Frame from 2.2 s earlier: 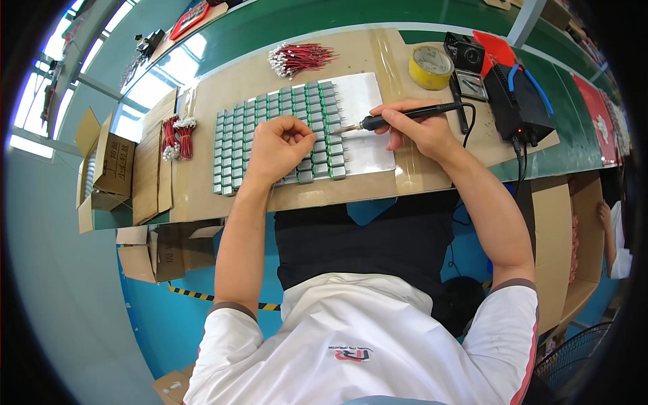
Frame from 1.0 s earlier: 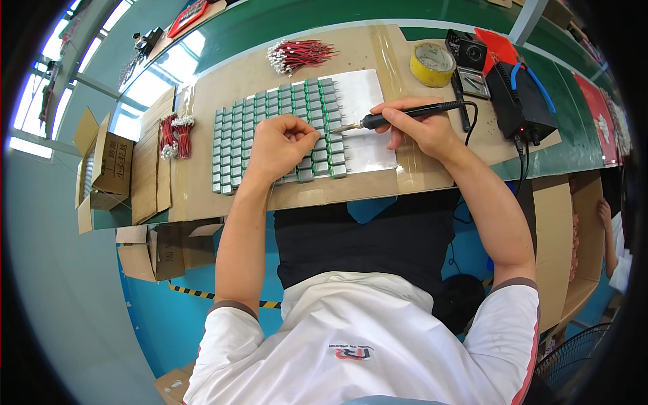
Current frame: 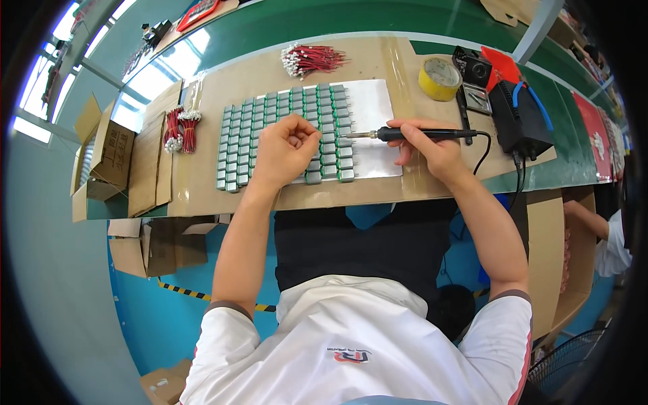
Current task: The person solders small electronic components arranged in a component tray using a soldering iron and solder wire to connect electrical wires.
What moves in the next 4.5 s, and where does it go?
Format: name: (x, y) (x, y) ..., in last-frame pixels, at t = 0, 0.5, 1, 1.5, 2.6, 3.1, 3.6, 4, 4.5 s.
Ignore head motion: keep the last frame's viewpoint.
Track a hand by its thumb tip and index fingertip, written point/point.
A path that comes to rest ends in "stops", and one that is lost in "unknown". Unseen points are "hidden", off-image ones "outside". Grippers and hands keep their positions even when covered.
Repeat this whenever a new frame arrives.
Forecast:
thin solder wire: (322, 134) (326, 144) (327, 143) (330, 144) (327, 148) (329, 147) stops
left hand: (317, 135)/(313, 136) (320, 147)/(317, 147) (320, 147)/(318, 147) (322, 148)/(320, 146) (322, 151)/(318, 150) (323, 150)/(320, 150) stops

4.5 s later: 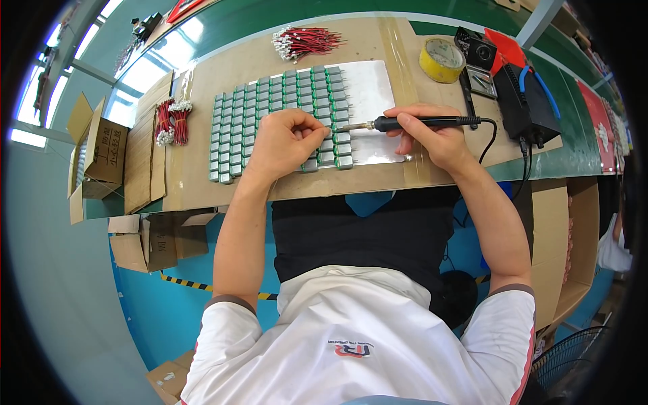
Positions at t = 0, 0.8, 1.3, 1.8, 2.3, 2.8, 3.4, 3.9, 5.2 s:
left hand: (323, 132)/(320, 132) (317, 133)/(314, 134) (320, 135)/(316, 135) (317, 137)/(313, 136) (320, 142)/(316, 142) (321, 143)/(318, 142) (323, 143)/(319, 142) (315, 125)/(307, 126) (317, 140)/(314, 141)

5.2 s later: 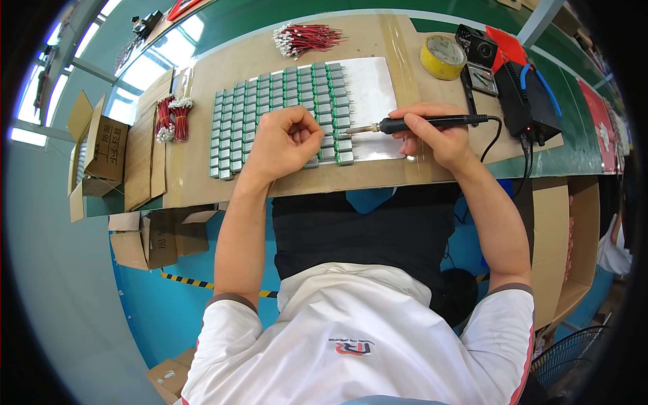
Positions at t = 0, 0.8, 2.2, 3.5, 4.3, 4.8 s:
thin solder wire: (324, 132) (328, 138) (323, 115) (329, 147) (332, 147) (320, 138)
left hand: (318, 136)/(315, 137) (321, 142)/(317, 141) (319, 124)/(314, 123) (321, 150)/(317, 150) (322, 149)/(320, 150) (316, 141)/(309, 140)

